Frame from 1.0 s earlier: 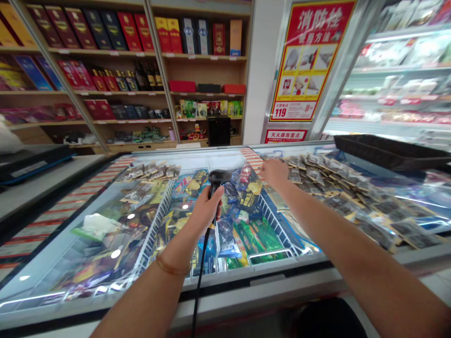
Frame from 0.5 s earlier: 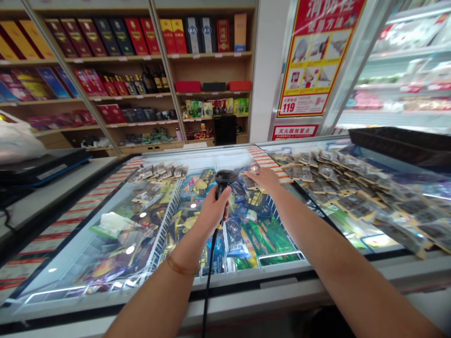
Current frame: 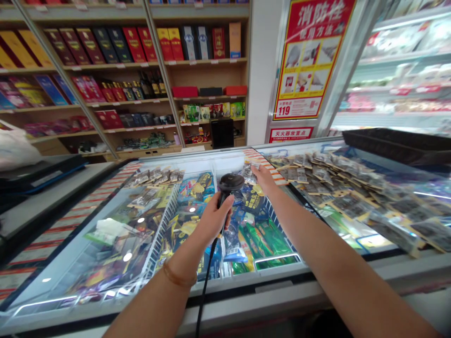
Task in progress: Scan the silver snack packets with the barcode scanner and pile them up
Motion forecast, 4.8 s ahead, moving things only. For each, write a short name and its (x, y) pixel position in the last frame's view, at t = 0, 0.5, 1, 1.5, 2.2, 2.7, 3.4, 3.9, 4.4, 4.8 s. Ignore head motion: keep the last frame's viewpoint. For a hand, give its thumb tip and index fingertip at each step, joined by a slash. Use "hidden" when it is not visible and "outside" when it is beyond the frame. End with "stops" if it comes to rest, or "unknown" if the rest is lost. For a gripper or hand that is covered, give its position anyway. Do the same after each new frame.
black barcode scanner: (229, 188) (237, 192) (238, 192) (216, 184) (100, 197) (178, 180) (211, 185) (210, 185) (219, 188) (226, 191)
silver snack packet: (249, 173) (247, 172) (247, 172) (250, 171) (162, 195) hidden hidden hidden hidden hidden
silver snack packet: hidden hidden hidden hidden hidden hidden (292, 164) (235, 178) (234, 169) (237, 167)
left hand: (237, 194)/(229, 203) (245, 201)/(236, 208) (246, 202)/(237, 208) (228, 186)/(220, 196) (115, 195)/(114, 208) (188, 180)/(184, 191) (221, 190)/(215, 198) (219, 189)/(213, 199) (227, 194)/(221, 203) (233, 200)/(227, 207)
right hand: (249, 164)/(249, 169) (250, 164)/(247, 168) (250, 164)/(247, 168) (255, 165)/(255, 168) (157, 194)/(165, 188) (230, 179)/(228, 173) (289, 161)/(287, 167) (236, 172)/(237, 177) (231, 175)/(234, 169) (238, 164)/(236, 163)

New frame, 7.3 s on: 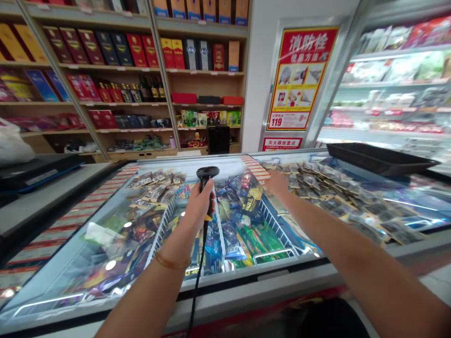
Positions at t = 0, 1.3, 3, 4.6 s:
black barcode scanner: (206, 178) (216, 188) (179, 186) (216, 189)
silver snack packet: (270, 176) (239, 183) (231, 177) hidden
left hand: (215, 178)/(210, 189) (224, 191)/(217, 201) (188, 184)/(184, 196) (226, 193)/(219, 201)
right hand: (266, 180)/(266, 175) (236, 178)/(242, 171) (229, 178)/(230, 180) (262, 187)/(265, 183)

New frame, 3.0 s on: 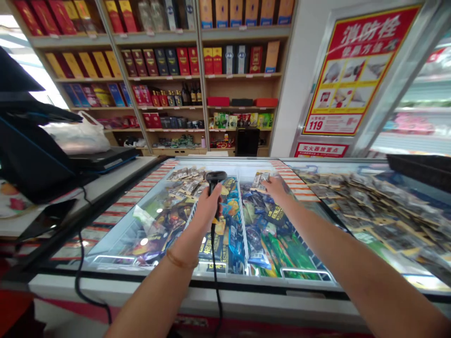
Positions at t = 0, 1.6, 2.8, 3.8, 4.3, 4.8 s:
black barcode scanner: (214, 182) (248, 190) (253, 193) (261, 197) (259, 197) (194, 173)
silver snack packet: hidden (298, 190) hidden (267, 178) (268, 179) (234, 176)
left hand: (223, 182)/(217, 192) (258, 196)/(249, 202) (262, 201)/(251, 207) (268, 207)/(258, 212) (266, 205)/(256, 210) (205, 174)/(199, 183)
right hand: (259, 181)/(259, 183) (294, 195)/(299, 191) unknown

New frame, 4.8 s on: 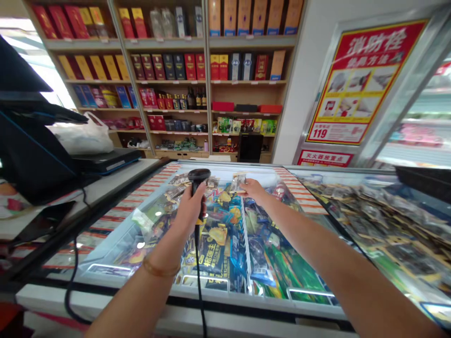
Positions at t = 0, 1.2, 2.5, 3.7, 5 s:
black barcode scanner: (198, 180) (256, 197) (258, 201) (270, 207) (213, 186)
silver snack packet: hidden (328, 191) hidden (276, 187) hidden
left hand: (210, 182)/(202, 191) (267, 203)/(256, 209) (268, 207)/(256, 214) (279, 218)/(267, 222) (223, 187)/(218, 197)
right hand: (237, 184)/(238, 183) (332, 196)/(327, 190) unknown

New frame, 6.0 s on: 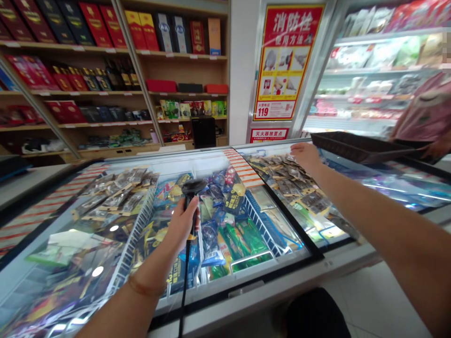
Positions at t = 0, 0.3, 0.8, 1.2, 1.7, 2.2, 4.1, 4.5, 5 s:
black barcode scanner: (192, 192) (191, 190) (188, 190) (186, 189) (187, 188) (186, 188) (204, 194) (122, 190) (26, 213)
silver snack packet: hidden hidden hidden hidden (288, 165) (226, 176) (217, 172) (193, 174) (140, 179)
left hand: (202, 196)/(196, 204) (200, 195)/(195, 206) (198, 194)/(194, 203) (195, 192)/(191, 202) (195, 193)/(192, 203) (195, 192)/(191, 202) (211, 202)/(206, 208) (135, 189)/(135, 202) (46, 209)/(56, 226)
right hand: (296, 151)/(292, 150) (284, 161)/(292, 153) (288, 163)/(291, 164) (283, 166)/(288, 166) (287, 163)/(290, 166) (229, 179)/(226, 177) (219, 168)/(217, 168) (191, 171)/(193, 169) (129, 177)/(141, 169)

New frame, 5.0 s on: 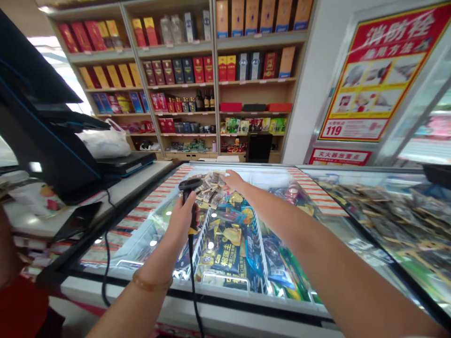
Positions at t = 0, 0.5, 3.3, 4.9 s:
black barcode scanner: (188, 189) (256, 186) (285, 203) (281, 197)
left hand: (199, 189)/(194, 201) (268, 187)/(258, 197) (298, 205)/(284, 213) (295, 198)/(284, 208)
right hand: (217, 177)/(223, 172) (286, 192)/(282, 189) unknown

